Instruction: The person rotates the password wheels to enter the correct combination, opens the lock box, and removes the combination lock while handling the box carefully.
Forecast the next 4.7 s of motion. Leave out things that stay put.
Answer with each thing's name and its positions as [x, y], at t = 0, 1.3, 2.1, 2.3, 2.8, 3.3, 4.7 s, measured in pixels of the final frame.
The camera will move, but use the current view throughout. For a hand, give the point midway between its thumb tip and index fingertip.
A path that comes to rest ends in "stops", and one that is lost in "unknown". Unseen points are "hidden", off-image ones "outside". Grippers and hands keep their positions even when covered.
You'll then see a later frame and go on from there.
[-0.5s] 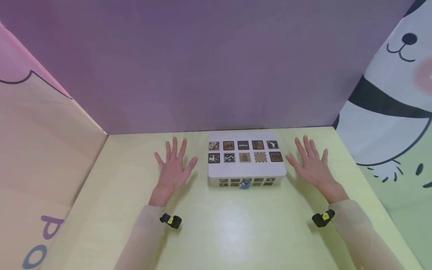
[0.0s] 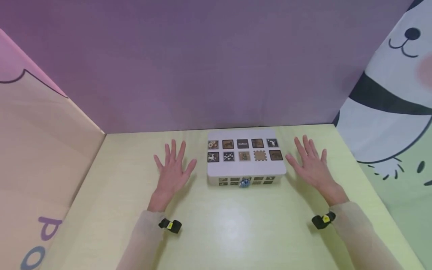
left hand: [191, 151] [196, 157] [199, 160] [199, 161] unknown

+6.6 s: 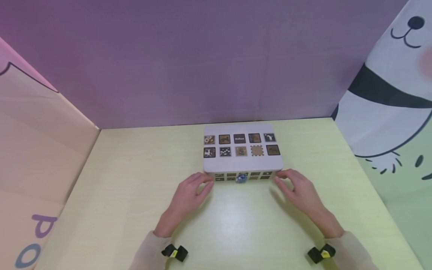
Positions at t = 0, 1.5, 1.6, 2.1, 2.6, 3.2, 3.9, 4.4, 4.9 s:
left hand: [215, 182] [225, 185] [225, 185] [229, 186] [232, 186] [234, 186] [238, 185] stops
right hand: [277, 178] [262, 182] [261, 183] [255, 183] [251, 185] stops

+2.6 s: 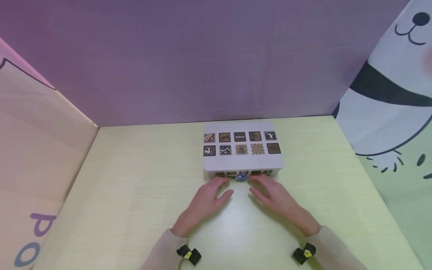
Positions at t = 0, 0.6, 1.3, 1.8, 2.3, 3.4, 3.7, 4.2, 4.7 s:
left hand: [232, 184] [235, 184] [238, 184] [240, 183] stops

